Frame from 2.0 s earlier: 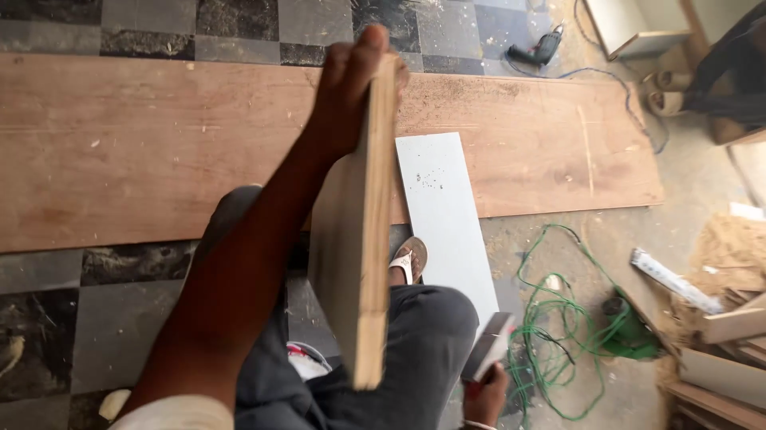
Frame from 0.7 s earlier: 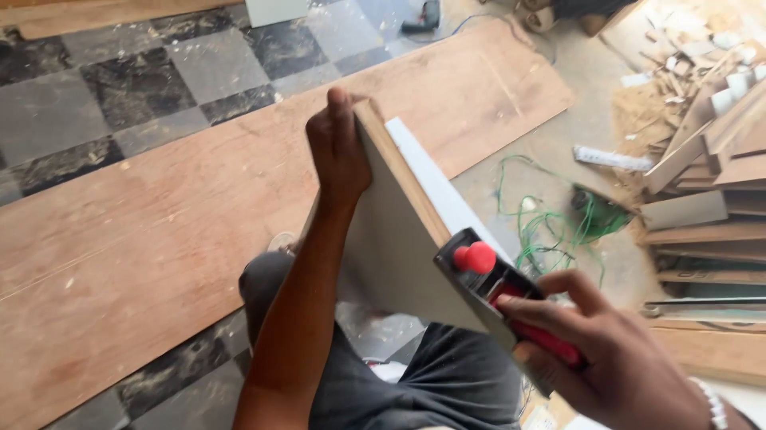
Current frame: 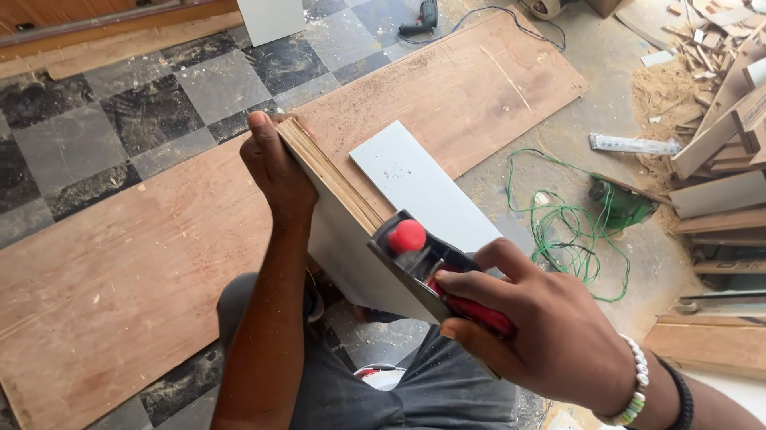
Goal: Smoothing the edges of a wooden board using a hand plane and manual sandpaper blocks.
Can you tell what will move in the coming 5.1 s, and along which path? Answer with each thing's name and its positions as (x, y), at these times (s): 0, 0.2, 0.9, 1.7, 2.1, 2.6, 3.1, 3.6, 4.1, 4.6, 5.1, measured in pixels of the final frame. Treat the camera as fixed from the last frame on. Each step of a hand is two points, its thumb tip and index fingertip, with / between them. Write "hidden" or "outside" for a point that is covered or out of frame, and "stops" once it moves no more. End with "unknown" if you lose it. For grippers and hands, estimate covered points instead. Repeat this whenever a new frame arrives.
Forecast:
white-faced plywood board: (357, 239) (354, 228) (350, 262) (420, 321) (417, 357) (413, 313) (391, 321) (419, 288) (406, 282) (406, 283) (410, 277)
black hand plane with red knob and handle: (437, 277) (437, 270) (423, 299) (549, 363) (572, 404) (598, 383) (565, 363) (580, 345) (512, 318) (515, 303) (526, 297)
left hand: (248, 124)/(311, 139) (244, 118)/(310, 137) (221, 149)/(284, 153) (306, 214)/(322, 208) (278, 269)/(337, 251) (273, 240)/(322, 220) (279, 251)/(335, 241) (290, 257)/(337, 246) (290, 247)/(336, 234) (310, 268)/(339, 247) (305, 265)/(327, 258)
right hand: (450, 331)/(439, 285) (452, 328)/(444, 280) (446, 345)/(428, 293) (578, 418)/(558, 371) outside/(589, 416) outside/(606, 370) (595, 417)/(592, 360) (623, 405)/(611, 341) (548, 381)/(520, 338) (536, 363)/(516, 307) (546, 356)/(539, 303)

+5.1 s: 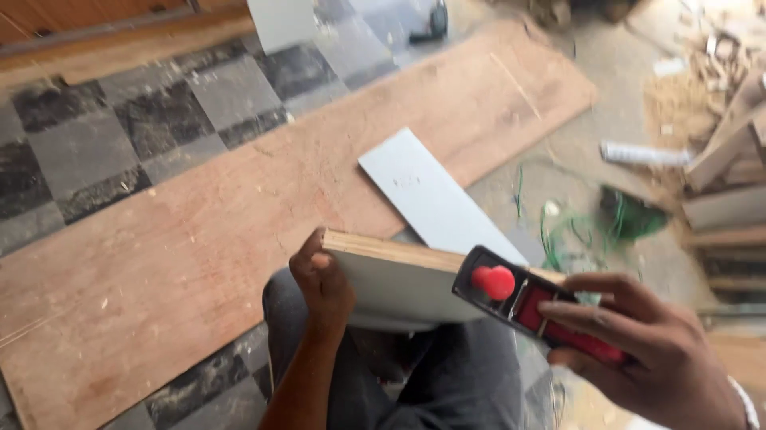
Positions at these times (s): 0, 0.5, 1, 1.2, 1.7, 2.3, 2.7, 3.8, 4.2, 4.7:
white-faced plywood board: (419, 281) (413, 284) (411, 289) (414, 297) (425, 294) (396, 302) (421, 312) (409, 291) (396, 305) (385, 314)
black hand plane with red knob and handle: (533, 305) (508, 293) (508, 284) (519, 290) (559, 310) (479, 294) (344, 245) (512, 292) (455, 279) (405, 281)
left hand: (320, 264)/(339, 259) (316, 262)/(333, 261) (326, 263)/(334, 259) (381, 292)/(377, 252) (384, 293)/(378, 266) (387, 293)/(380, 268) (376, 277)/(360, 234) (367, 287)/(361, 257) (367, 285)/(361, 260) (365, 281)/(359, 245)
right hand: (550, 363)/(545, 311) (531, 351)/(514, 301) (532, 344)/(512, 290) (538, 343)/(525, 283) (586, 354)/(561, 299) (510, 332)/(473, 291) (361, 305)/(347, 271) (537, 345)/(495, 303) (483, 327)/(451, 286) (444, 328)/(413, 290)

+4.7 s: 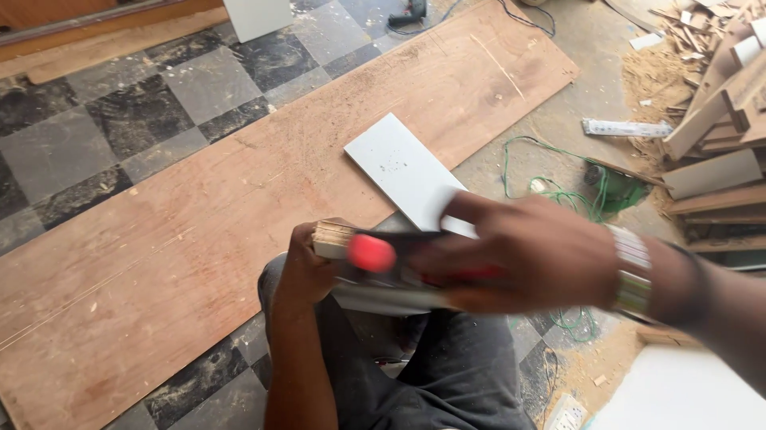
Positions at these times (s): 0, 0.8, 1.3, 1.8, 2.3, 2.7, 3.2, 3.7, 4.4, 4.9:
white-faced plywood board: (389, 299) (427, 293) (435, 282) (443, 301) (429, 283) (423, 302) (403, 281) (402, 298) (431, 288) (434, 299)
black hand plane with red knob and handle: (413, 263) (292, 234) (580, 311) (347, 246) (586, 321) (372, 242) (494, 279) (391, 252) (583, 314) (263, 258)
left hand: (368, 267)/(360, 233) (357, 268)/(336, 221) (386, 282)/(376, 257) (377, 275)/(364, 243) (377, 285)/(370, 257) (377, 278)/(366, 246) (371, 280)/(363, 252) (375, 277)/(371, 249) (380, 293)/(378, 263) (313, 252)/(320, 230)
right hand: (454, 306)/(421, 271) (331, 279)/(314, 251) (598, 358)/(568, 324) (399, 283)/(371, 257) (612, 372)/(569, 329) (422, 287)/(388, 253) (526, 327)/(487, 292) (437, 298)/(402, 258) (607, 360)/(570, 322) (327, 296)/(302, 269)

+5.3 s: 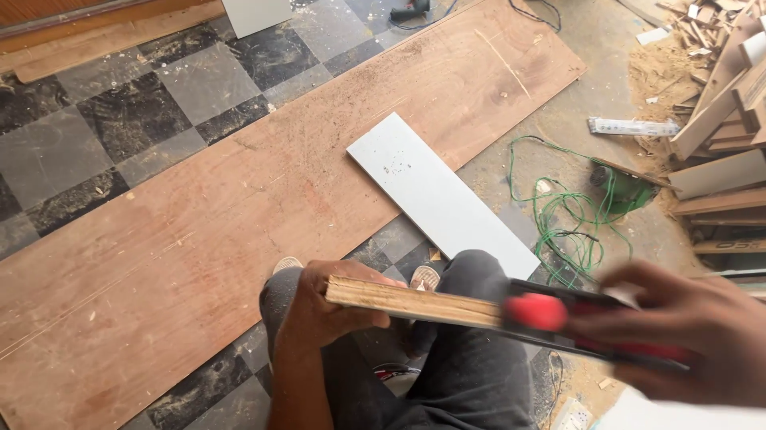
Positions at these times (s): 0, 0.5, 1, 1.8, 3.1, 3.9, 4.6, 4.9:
white-faced plywood board: (437, 307) (461, 321) (436, 311) hidden (434, 313) (447, 323) (449, 316) (461, 309)
black hand plane with red knob and handle: (586, 325) (344, 288) (550, 336) (363, 301) (492, 218) (479, 230) (458, 233) (453, 237)
left hand: (384, 320)/(382, 288) (372, 306)/(359, 261) (383, 319)/(380, 286) (356, 309)/(349, 253) (359, 320)/(356, 282) (347, 303)/(340, 288) (328, 307)/(318, 282) (342, 302)/(326, 273)
right hand: (601, 369)/(550, 333) (405, 329)/(367, 292) (586, 394)/(538, 348) (424, 355)/(392, 321) (510, 277)/(491, 244) (502, 223)/(467, 222) (473, 226)/(449, 225) (466, 228)/(443, 230)

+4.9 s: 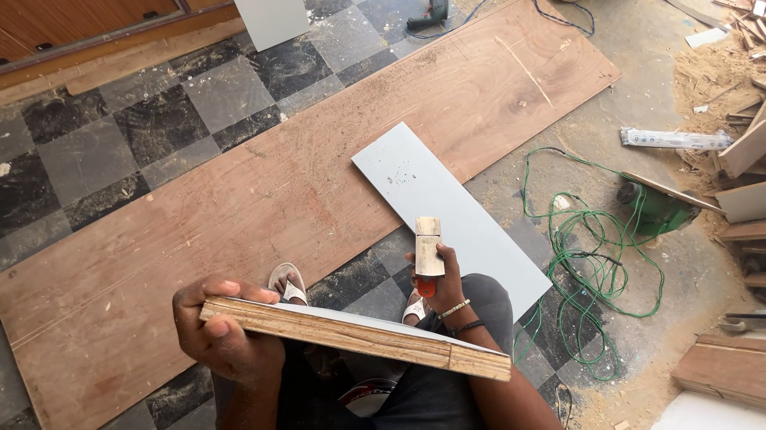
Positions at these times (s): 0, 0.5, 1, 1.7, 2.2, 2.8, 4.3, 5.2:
white-faced plywood board: (359, 334) (373, 329) (372, 328) (373, 331) (371, 329) (376, 332) (374, 329) (387, 314)
black hand plane with red knob and handle: (429, 253) (425, 250) (431, 251) (433, 253) (434, 253) (432, 255) (445, 253) (616, 291)
left hand: (209, 318)/(223, 286) (226, 327)/(246, 288) (228, 317)/(244, 278) (233, 321)/(246, 283) (235, 320)/(248, 282) (235, 326)/(251, 285) (238, 319)/(254, 278) (266, 289)/(292, 264)
right hand: (441, 244)/(420, 245) (439, 242)/(418, 242) (446, 242)/(422, 244) (448, 244)/(424, 246) (449, 247)/(423, 249) (447, 247)/(422, 251) (452, 252)/(436, 243) (649, 316)/(592, 273)

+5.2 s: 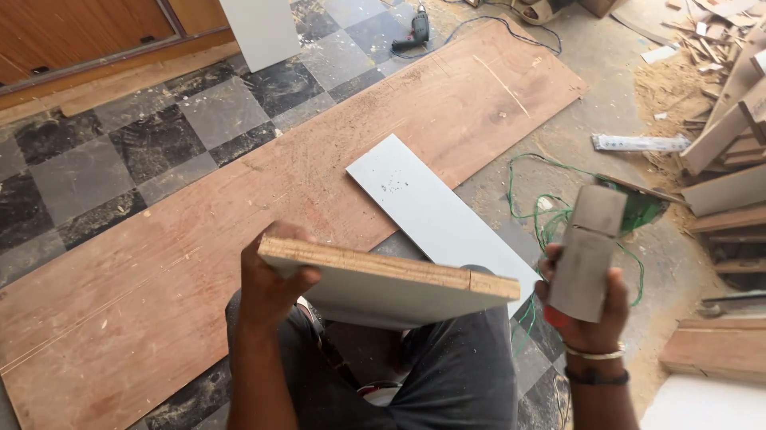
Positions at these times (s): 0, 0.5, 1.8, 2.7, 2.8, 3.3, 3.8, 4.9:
white-faced plywood board: (389, 284) (391, 283) (388, 294) (345, 324) (362, 309) (355, 317) (370, 301) (366, 309)
black hand plane with red knob and handle: (585, 254) (592, 305) (520, 304) (337, 291) (445, 304) (346, 273) (466, 324) (478, 336)
left hand: (279, 265)/(297, 248) (326, 274)/(318, 254) (323, 294)/(321, 272) (331, 295)/(318, 274) (329, 298)/(319, 275) (326, 297)/(320, 266) (322, 293)/(326, 264) (312, 309)/(315, 277)
right hand: (614, 271)/(564, 242) (645, 339)/(609, 276) (534, 351)/(531, 317) (358, 342)/(369, 313) (461, 364)/(455, 329) (365, 317)/(368, 286) (472, 378)/(466, 342) (484, 386)/(477, 345)

